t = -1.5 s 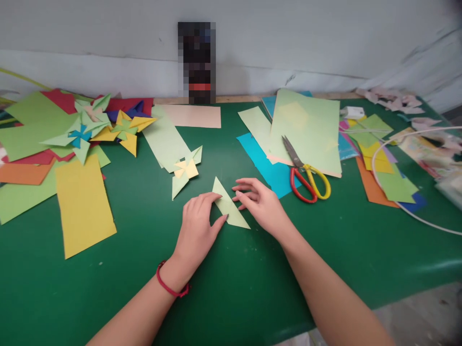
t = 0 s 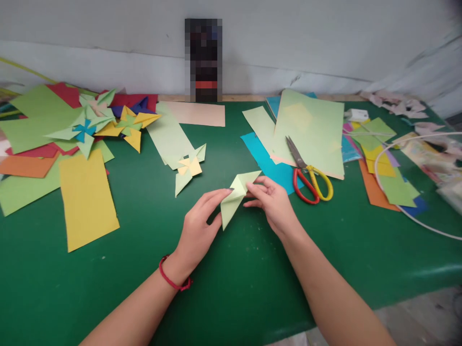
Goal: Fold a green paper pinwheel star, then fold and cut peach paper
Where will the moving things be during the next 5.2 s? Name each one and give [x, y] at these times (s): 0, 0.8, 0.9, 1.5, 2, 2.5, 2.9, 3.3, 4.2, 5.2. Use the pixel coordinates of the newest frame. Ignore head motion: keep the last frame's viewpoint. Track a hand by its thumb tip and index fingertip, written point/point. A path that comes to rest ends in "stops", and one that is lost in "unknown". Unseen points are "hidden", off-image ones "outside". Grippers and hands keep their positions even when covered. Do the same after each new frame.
light green folded paper piece: [235, 195] [238, 194] [237, 194] [230, 195] [227, 209] [231, 197] [227, 197] [225, 193] stops
left hand: [225, 210]/[233, 193] [221, 209]/[231, 201] [220, 208]/[230, 201] [224, 208]/[224, 188] [217, 201]/[217, 189] [220, 213]/[231, 207] [218, 210]/[224, 209] [215, 201]/[219, 202] [212, 197]/[218, 194] [216, 197]/[218, 195]
right hand: [248, 183]/[247, 183] [243, 192]/[243, 178] [243, 192]/[243, 178] [239, 190]/[234, 188] [235, 197]/[235, 202] [240, 190]/[241, 195] [235, 210]/[234, 202] [237, 197]/[239, 201] [234, 192]/[239, 197] [231, 194]/[235, 190]

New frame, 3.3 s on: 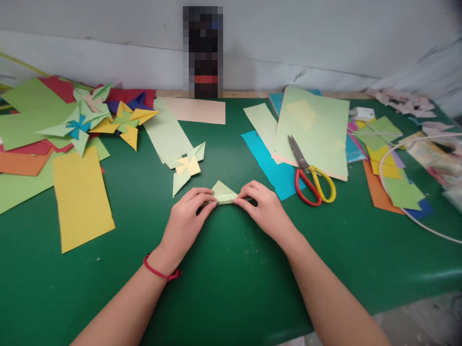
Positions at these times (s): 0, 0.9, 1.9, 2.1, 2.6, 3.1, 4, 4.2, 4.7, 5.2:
right hand: [236, 198]/[239, 202] [234, 192]/[239, 198] [230, 195]/[234, 191] [223, 200]/[231, 192] [237, 199]/[232, 196] [238, 200]/[233, 197] [251, 194]/[238, 191] [245, 192]/[237, 189] [235, 195]/[234, 187] [230, 202]/[231, 198]

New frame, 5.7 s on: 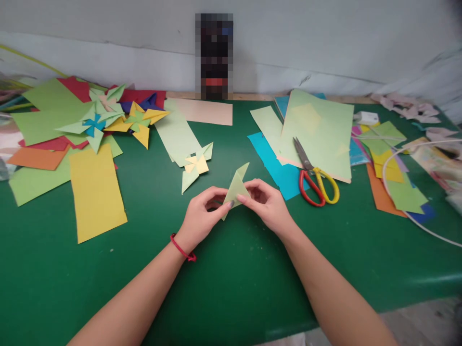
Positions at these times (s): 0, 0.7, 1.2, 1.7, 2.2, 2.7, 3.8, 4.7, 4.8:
light green folded paper piece: [236, 189] [236, 183] [234, 186] [234, 192] [234, 194] [231, 189] [243, 182] [237, 206] [237, 206]
left hand: [232, 203]/[234, 198] [217, 196]/[230, 186] [226, 194]/[226, 196] [228, 197]/[228, 208] [230, 201]/[233, 213] [219, 188]/[236, 207] [228, 196]/[233, 211] [229, 197]/[223, 210] [226, 194]/[221, 209]
right hand: [240, 197]/[240, 192] [244, 190]/[249, 166] [241, 193]/[239, 181] [237, 198]/[237, 194] [238, 198]/[237, 195] [242, 191]/[241, 194] [245, 191]/[246, 180] [235, 205]/[232, 206] [236, 204]/[234, 206]

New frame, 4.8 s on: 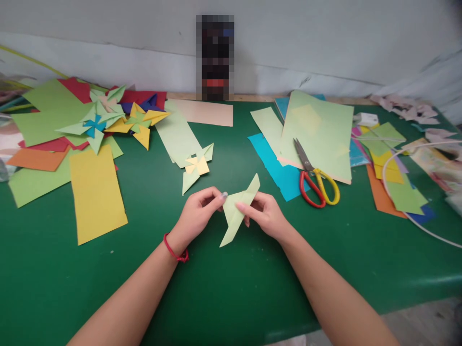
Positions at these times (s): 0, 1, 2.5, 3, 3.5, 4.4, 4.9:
light green folded paper piece: [238, 208] [237, 203] [224, 192] [230, 204] [228, 196] [222, 190] [221, 190]
left hand: [227, 195]/[221, 210] [234, 202]/[232, 207] [235, 201]/[232, 194] [234, 201]/[229, 203] [232, 198]/[227, 202] [229, 195]/[227, 191] [228, 194]/[227, 192]
right hand: [237, 206]/[235, 207] [243, 198]/[242, 201] [246, 206]/[234, 208] [243, 208]/[233, 208] [240, 207]/[232, 206] [236, 195]/[240, 197] [238, 195]/[240, 198]

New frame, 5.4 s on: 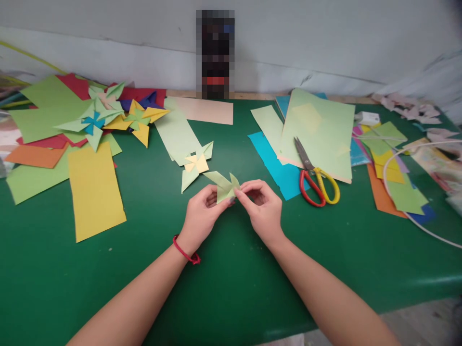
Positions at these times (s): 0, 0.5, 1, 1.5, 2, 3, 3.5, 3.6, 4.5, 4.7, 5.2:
left hand: [235, 200]/[230, 193] [234, 197]/[232, 193] [234, 196]/[233, 197] [234, 199]/[232, 202] [233, 198]/[231, 199] [235, 201]/[234, 203] [237, 204]/[238, 202] [238, 205]/[237, 205] [237, 204]/[236, 201] [235, 200]/[237, 201] [234, 197]/[229, 205]
right hand: [239, 191]/[243, 193] [240, 191]/[244, 193] [238, 193]/[243, 195] [234, 196]/[240, 202] [235, 197]/[239, 199] [234, 200]/[237, 202] [237, 198]/[241, 201] stops

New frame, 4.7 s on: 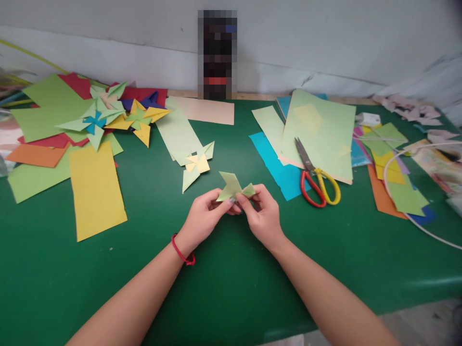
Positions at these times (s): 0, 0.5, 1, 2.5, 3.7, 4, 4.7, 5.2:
light green folded paper piece: [234, 189] [235, 186] [238, 182] [237, 187] [238, 191] [225, 215] [225, 207] [232, 201]
left hand: [236, 200]/[238, 202] [235, 197]/[230, 205] [224, 189]/[233, 201] [235, 200]/[230, 207] [222, 195]/[225, 186] [225, 201]/[223, 189] [222, 198]/[224, 192] [217, 204]/[228, 201]
right hand: [239, 197]/[242, 199] [239, 196]/[242, 198] [242, 192]/[247, 197] [235, 203]/[237, 201] [238, 198]/[235, 190] [231, 207]/[222, 202] [232, 208]/[224, 209] [238, 203]/[230, 206]

